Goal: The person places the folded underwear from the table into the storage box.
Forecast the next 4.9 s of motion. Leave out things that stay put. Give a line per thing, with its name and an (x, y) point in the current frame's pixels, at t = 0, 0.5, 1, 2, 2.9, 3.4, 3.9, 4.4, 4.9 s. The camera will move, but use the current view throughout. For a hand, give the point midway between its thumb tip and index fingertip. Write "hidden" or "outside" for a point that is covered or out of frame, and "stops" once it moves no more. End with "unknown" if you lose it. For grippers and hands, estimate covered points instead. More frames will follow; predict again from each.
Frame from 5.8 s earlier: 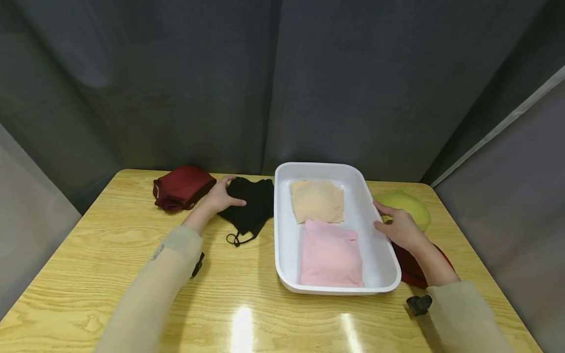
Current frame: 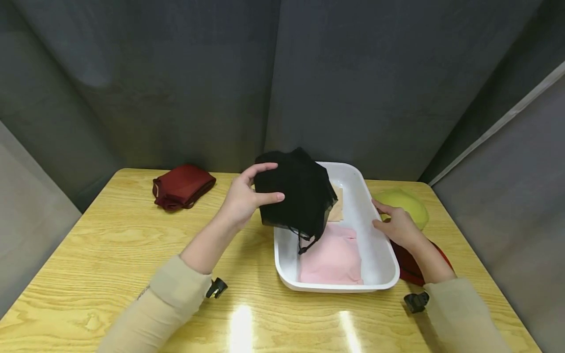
black folded underwear: (298, 192) (307, 206) (319, 222) (332, 246) (333, 249) stops
left hand: (289, 180) (301, 195) (314, 209) (332, 231) (332, 238) (332, 242) (330, 239) (320, 227) (306, 216)

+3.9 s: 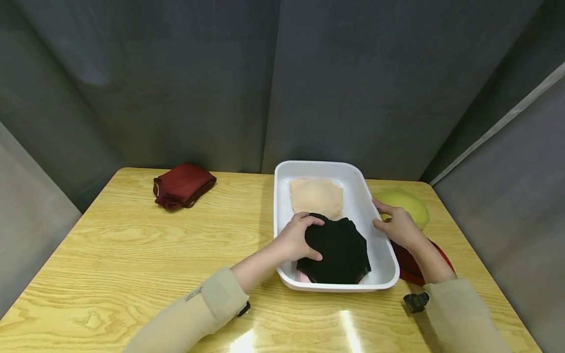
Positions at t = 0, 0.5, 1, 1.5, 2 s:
left hand: (330, 238) (320, 226) (306, 216) (287, 199) (263, 187)

